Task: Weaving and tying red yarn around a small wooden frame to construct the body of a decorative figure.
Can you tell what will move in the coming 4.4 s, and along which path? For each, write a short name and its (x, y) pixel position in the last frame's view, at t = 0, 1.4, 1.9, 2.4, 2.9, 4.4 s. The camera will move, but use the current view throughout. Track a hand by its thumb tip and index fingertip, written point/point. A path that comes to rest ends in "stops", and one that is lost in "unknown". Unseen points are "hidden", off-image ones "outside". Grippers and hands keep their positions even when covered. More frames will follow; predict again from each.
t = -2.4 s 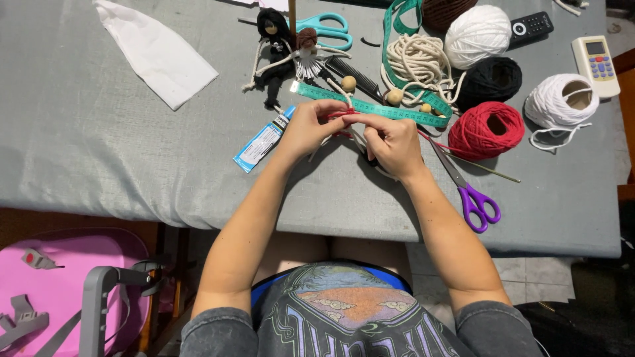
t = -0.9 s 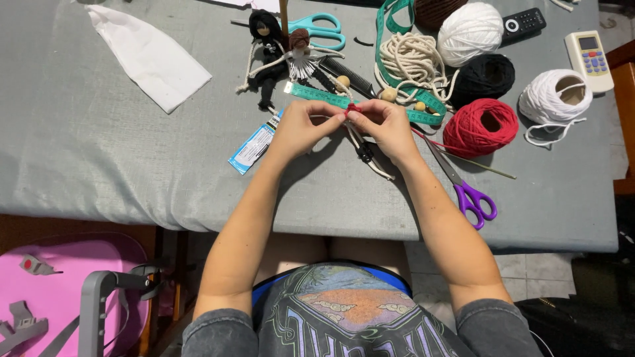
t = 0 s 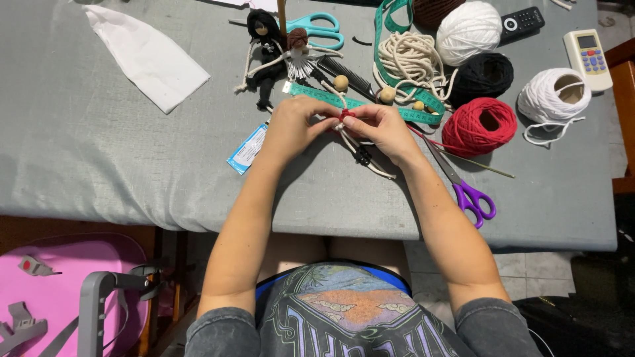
left hand: (336, 119)/(339, 113) (337, 119)/(341, 115) (346, 113)/(345, 108) (347, 112)/(345, 106) (350, 114)/(349, 108) (336, 126)/(339, 123)
right hand: (341, 120)/(343, 114) (346, 119)/(353, 109) (349, 111)/(357, 98) (354, 108)/(362, 94) (354, 113)/(363, 96) (348, 122)/(349, 117)

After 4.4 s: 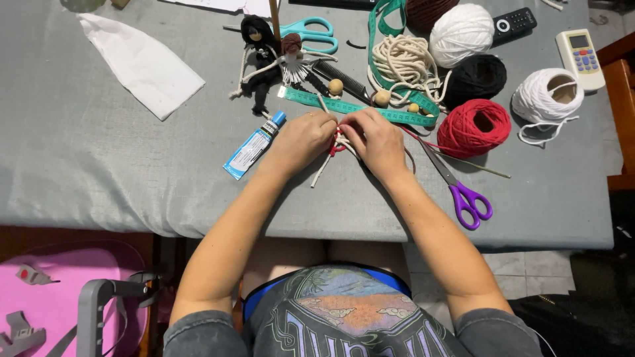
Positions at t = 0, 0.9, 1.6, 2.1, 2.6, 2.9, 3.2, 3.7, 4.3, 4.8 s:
left hand: (331, 131)/(334, 127) (322, 130)/(320, 132) (341, 134)/(336, 128) (341, 125)/(350, 122) (349, 128)/(352, 126) (348, 126)/(353, 124) (348, 124)/(357, 121) (345, 125)/(351, 123) (341, 121)/(348, 113) (343, 125)/(346, 113)
right hand: (342, 127)/(343, 121) (349, 133)/(353, 130) (352, 128)/(351, 115) (356, 113)/(359, 109) (358, 116)/(365, 113) (356, 119)/(362, 116) (357, 119)/(363, 113) (354, 123)/(361, 117) (358, 117)/(359, 109) (352, 126)/(355, 115)

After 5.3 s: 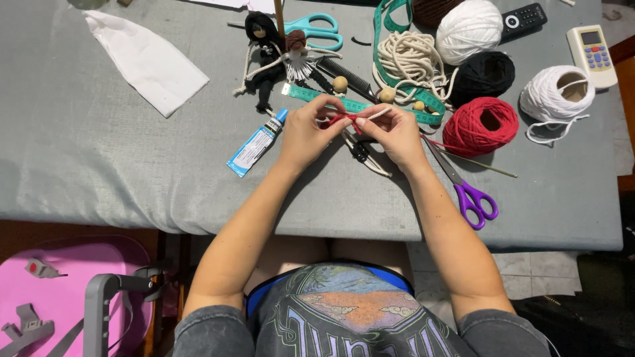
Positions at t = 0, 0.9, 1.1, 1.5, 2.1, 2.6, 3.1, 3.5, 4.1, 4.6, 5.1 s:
left hand: (350, 122)/(346, 111) (340, 132)/(344, 103) (338, 132)/(343, 103) (333, 134)/(342, 102) (330, 131)/(345, 103) (353, 126)/(355, 113) (356, 120)/(359, 108) (357, 119)/(359, 110) (359, 118)/(360, 116) (361, 123)/(363, 120) (332, 109)/(332, 93)
right hand: (355, 121)/(358, 113) (367, 110)/(372, 104) (369, 109)/(373, 103) (368, 110)/(373, 104) (365, 110)/(371, 103) (363, 113)/(370, 104) (358, 116)/(366, 107) (358, 115)/(365, 109) (354, 117)/(359, 110) (362, 113)/(367, 107) (372, 114)/(375, 105)

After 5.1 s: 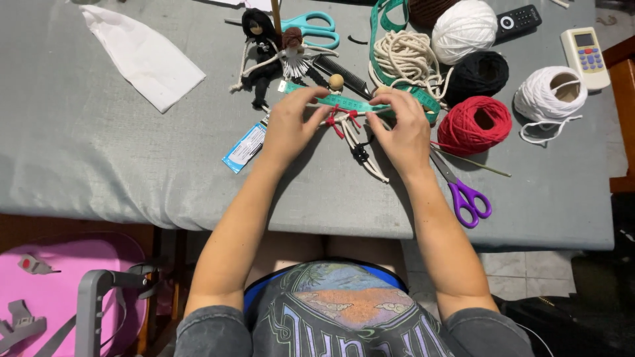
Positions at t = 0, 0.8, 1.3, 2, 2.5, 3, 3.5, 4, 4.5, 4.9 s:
cream cord figure with red and black knots: (350, 136) (352, 139) (347, 156) stops
red yarn ball: (474, 125) (474, 125) (474, 125) (474, 125) (474, 125) (474, 125) (474, 125) (458, 131) (451, 138) (469, 139)
left hand: (329, 107)/(329, 91) (333, 134)/(335, 133) (338, 151)/(350, 144) unknown
right hand: (369, 113)/(371, 103) (363, 138)/(365, 135) (350, 188)/(352, 169) (369, 186)/(367, 183) (366, 187)/(365, 185) (375, 181)/(376, 177) (439, 143)/(442, 154) (492, 135)/(490, 131) (444, 165)/(457, 138) (456, 159)/(490, 144)

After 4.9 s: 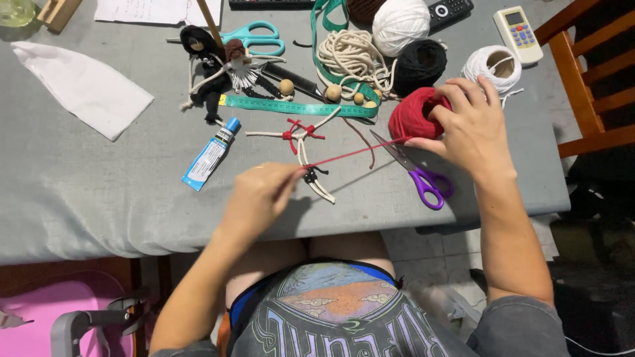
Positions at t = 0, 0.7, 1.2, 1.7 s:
red yarn ball: (417, 115) (426, 107) (428, 107) (420, 108)
left hand: (300, 174)/(303, 171) (101, 179)/(116, 178) (192, 146)/(197, 147) (320, 160)/(319, 159)
right hand: (407, 136)/(435, 117) (423, 138)/(455, 109) (421, 131)/(450, 107) (319, 157)/(312, 146)

